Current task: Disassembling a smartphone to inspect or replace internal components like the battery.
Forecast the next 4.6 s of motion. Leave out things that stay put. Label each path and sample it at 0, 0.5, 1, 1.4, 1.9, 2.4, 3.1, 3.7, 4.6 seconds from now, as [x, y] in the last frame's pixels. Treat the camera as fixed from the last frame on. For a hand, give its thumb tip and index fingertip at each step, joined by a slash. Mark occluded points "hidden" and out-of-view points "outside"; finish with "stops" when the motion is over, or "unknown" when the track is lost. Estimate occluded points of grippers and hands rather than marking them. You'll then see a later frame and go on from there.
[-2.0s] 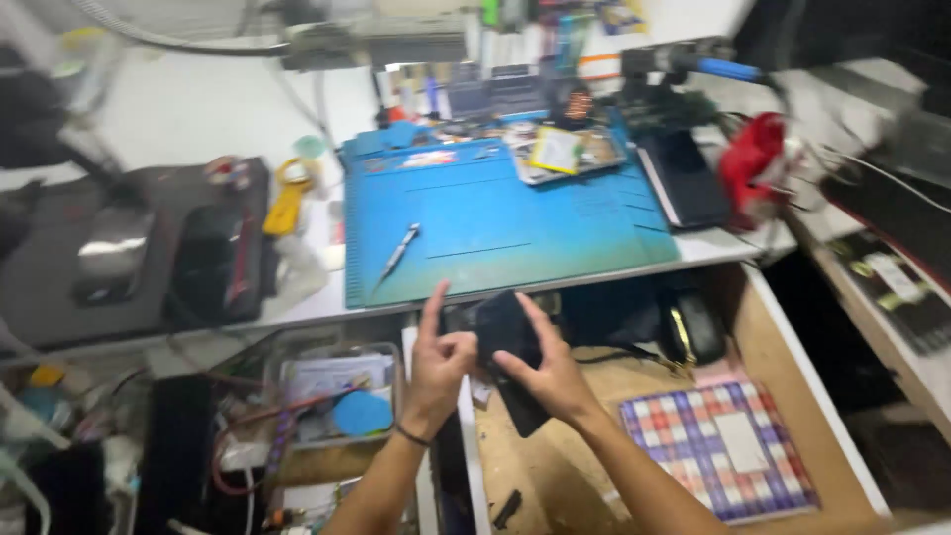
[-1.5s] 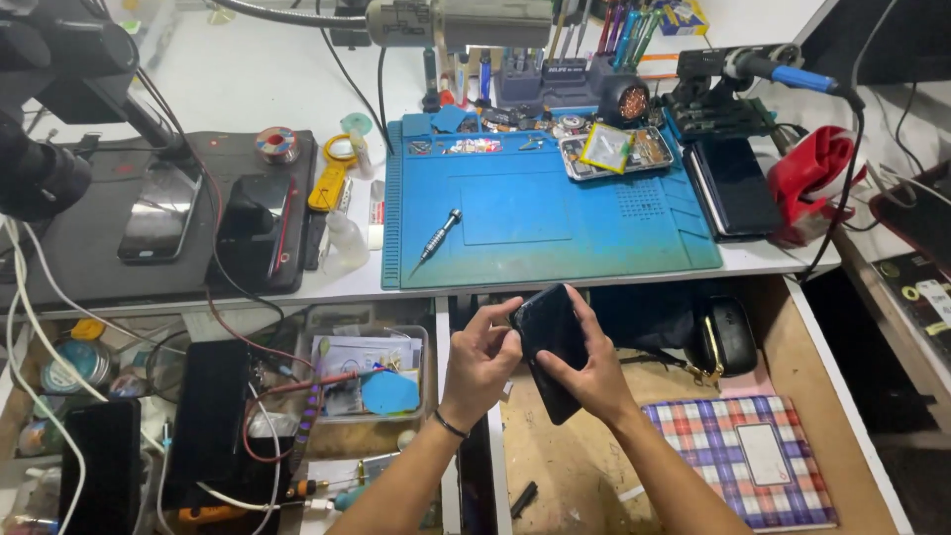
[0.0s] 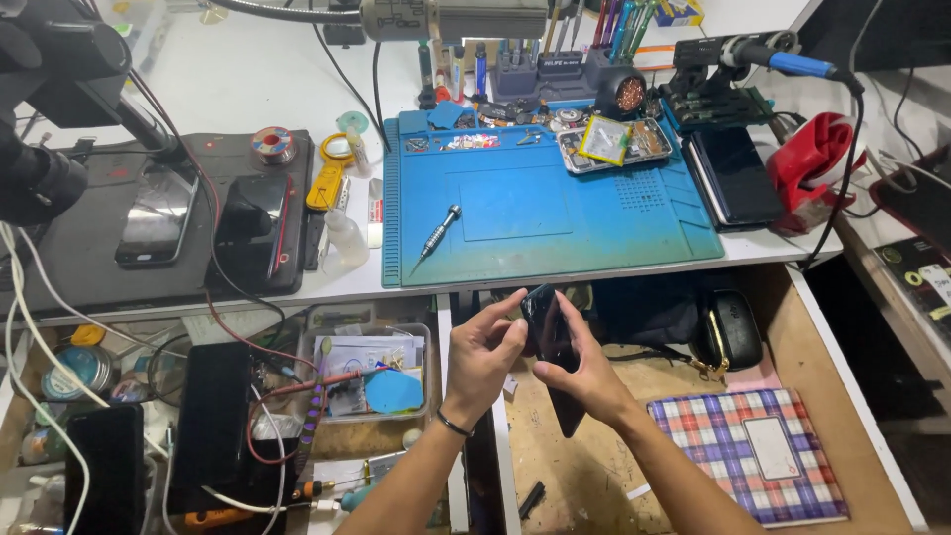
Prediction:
black smartphone with cracked screen: [554, 357] [578, 336] [598, 321] [605, 319] [607, 319] [599, 324] [602, 332] [592, 313] [554, 301]
left hand: [520, 325]/[523, 290] [576, 363]/[571, 311] [594, 393]/[590, 335] [573, 386]/[589, 331] [570, 377]/[588, 343] [568, 367]/[576, 354] [603, 400]/[600, 367] [568, 357]/[569, 319] [542, 340]/[558, 324]
right hand: [530, 371]/[554, 293] [578, 316]/[576, 284] [602, 304]/[601, 279] [614, 304]/[623, 278] [610, 308]/[634, 270] [594, 313]/[625, 272] [615, 308]/[575, 287] [612, 308]/[635, 283] [587, 316]/[567, 282]

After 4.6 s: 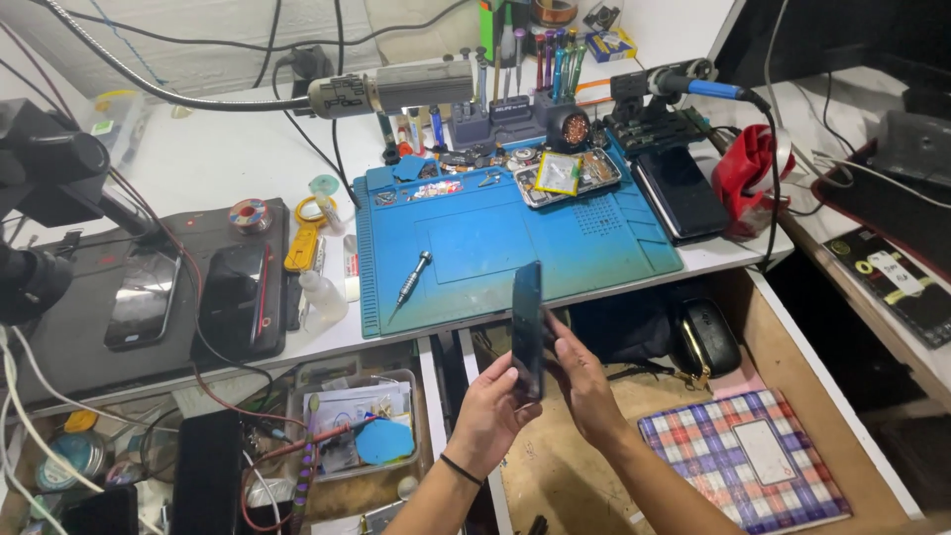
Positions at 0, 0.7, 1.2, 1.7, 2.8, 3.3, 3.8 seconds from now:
black smartphone with cracked screen: [528, 330] [570, 350] [562, 357] [557, 350] [574, 353] [561, 357] [573, 375]
flat metal pry tool with red and white label: [352, 267] [352, 267] hidden hidden hidden [455, 348] [494, 345]
left hand: [522, 369]/[536, 351] [523, 362]/[529, 336] [363, 246]/[354, 238] [351, 240]/[354, 235] [560, 399]/[568, 392] [433, 333]/[471, 324] [497, 345]/[513, 323]
right hand: [556, 341]/[537, 310] [577, 324]/[563, 320] [564, 322]/[560, 330] [567, 321]/[551, 318] [579, 328]/[556, 325] [563, 339]/[561, 335] [572, 335]/[560, 333]

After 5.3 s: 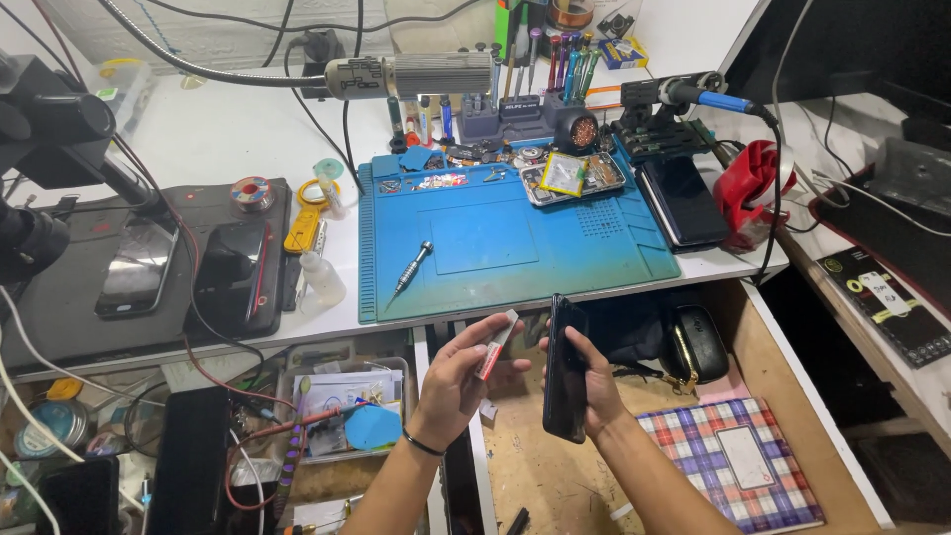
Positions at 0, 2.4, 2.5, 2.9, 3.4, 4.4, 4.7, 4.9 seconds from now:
black smartphone with cracked screen: [566, 369] hidden [520, 377] [581, 390] [550, 386] [548, 382] stops
flat metal pry tool with red and white label: [495, 349] hidden hidden [500, 353] [475, 357] [474, 370] [481, 369] [486, 376]
right hand: [567, 328]/[551, 328] [499, 353]/[492, 356] [520, 344]/[504, 350] [582, 355]/[575, 348] [545, 350]/[537, 352] [546, 352]/[547, 332] stops

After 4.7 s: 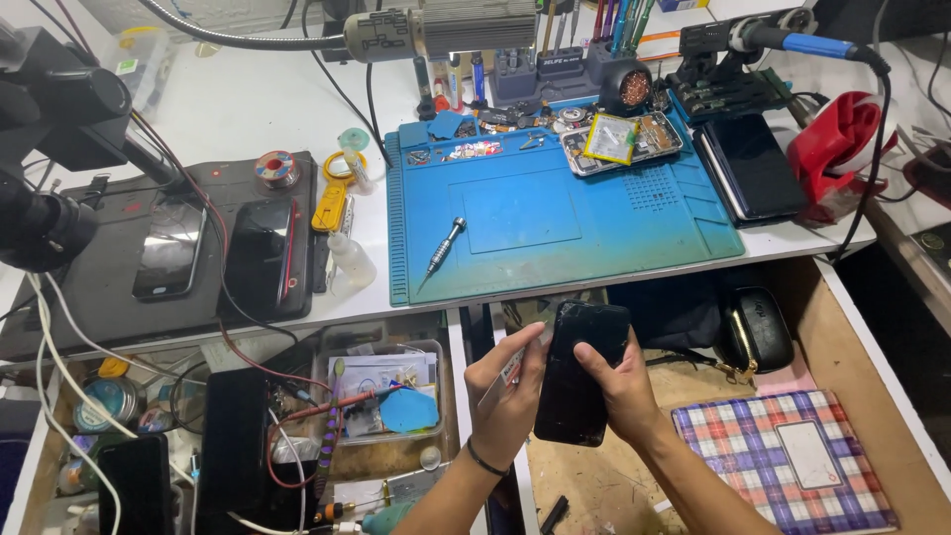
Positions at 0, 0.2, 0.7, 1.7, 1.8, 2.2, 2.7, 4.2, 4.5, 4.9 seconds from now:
black smartphone with cracked screen: [581, 373] [581, 371] [589, 366] [573, 365] [570, 367] [577, 363] [579, 362] [619, 339] [623, 336] [599, 348]
flat metal pry tool with red and white label: [510, 367] [515, 376] [530, 384] [505, 360] [500, 364] [505, 369] [508, 375] [535, 384] [525, 375] [521, 375]
left hand: [541, 344]/[545, 327] [545, 345]/[548, 328] [554, 348]/[563, 330] [532, 340]/[533, 321] [528, 339]/[532, 321] [533, 345]/[540, 325] [540, 348]/[543, 329] [564, 355]/[570, 346] [558, 354]/[556, 336] [559, 354]/[558, 338]
right hand: [579, 347]/[588, 321] [576, 347]/[587, 321] [580, 340]/[599, 316] [583, 333]/[580, 312] [578, 337]/[575, 313] [584, 334]/[583, 308] [584, 336]/[589, 307] [623, 309]/[656, 292] [637, 308]/[650, 282] [610, 319]/[614, 291]

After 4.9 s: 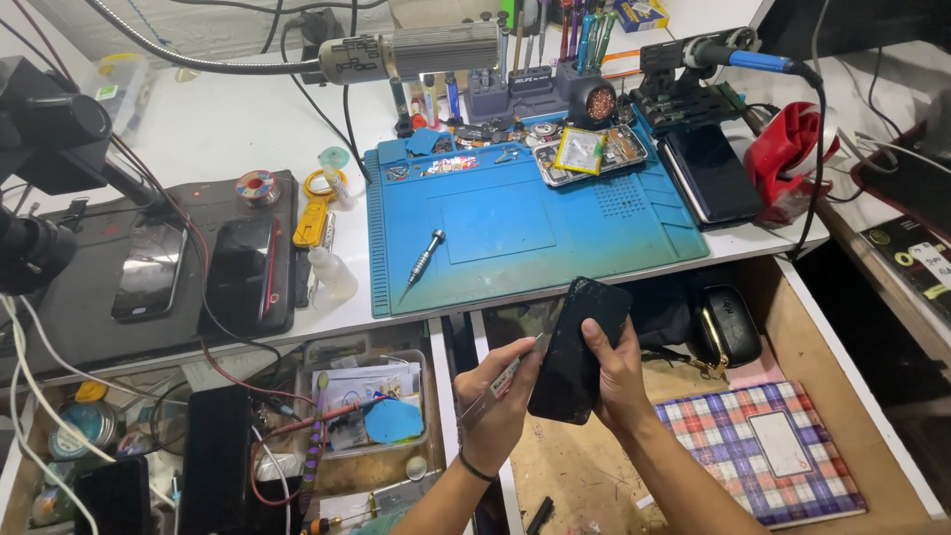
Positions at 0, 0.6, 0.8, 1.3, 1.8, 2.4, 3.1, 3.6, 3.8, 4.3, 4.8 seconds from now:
black smartphone with cracked screen: [578, 351] [583, 352] [585, 353] [576, 358] [571, 347] [597, 311] [586, 317] stops
flat metal pry tool with red and white label: [502, 379] [518, 389] [519, 392] [496, 376] [493, 366] [478, 355] [506, 379] [502, 378] [496, 370] [501, 376] [508, 389]
left hand: [537, 356]/[536, 341] [542, 357]/[542, 349] [542, 354]/[544, 347] [533, 348]/[536, 342] [532, 350]/[534, 333] [502, 343]/[493, 322] [531, 360]/[531, 338] stops
right hand: [586, 323]/[590, 296] [578, 328]/[594, 301] [577, 334]/[594, 308] [575, 326]/[590, 298] [582, 330]/[582, 303] [583, 317]/[572, 298] [574, 329]/[555, 309] [572, 332]/[554, 310] [574, 331]/[557, 310] [571, 332]/[556, 311] [561, 337]/[549, 314]

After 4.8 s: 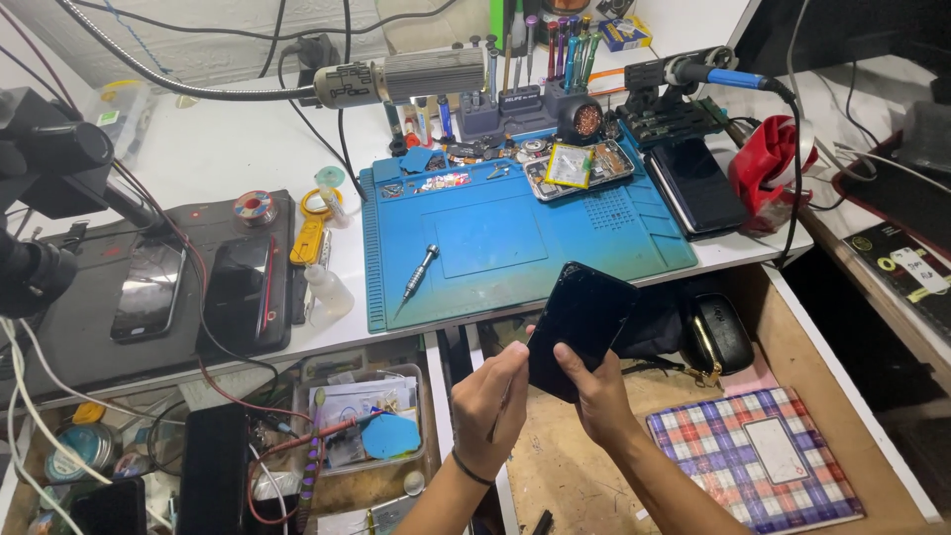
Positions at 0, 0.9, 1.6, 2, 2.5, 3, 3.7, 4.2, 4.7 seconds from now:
black smartphone with cracked screen: [580, 331] [610, 309] [601, 316] [599, 321] [592, 323] [577, 325] [618, 319] [615, 321] [630, 330]
flat metal pry tool with red and white label: [504, 398] [499, 361] [506, 397] [511, 402] [505, 367] [497, 391] [533, 368] [545, 376] [552, 376]
left hand: [523, 362]/[526, 351] [509, 365]/[504, 343] [535, 373]/[537, 348] [531, 371]/[536, 354] [523, 360]/[527, 351] [531, 368]/[535, 355] [535, 376]/[536, 359] [554, 385]/[560, 371] [559, 386]/[569, 374]
right hand: [555, 346]/[544, 323] [599, 317]/[587, 296] [585, 331]/[569, 311] [576, 337]/[562, 313] [571, 335]/[557, 315] [563, 335]/[583, 301] [594, 324]/[622, 310] [585, 330]/[628, 305] [586, 337]/[641, 313]

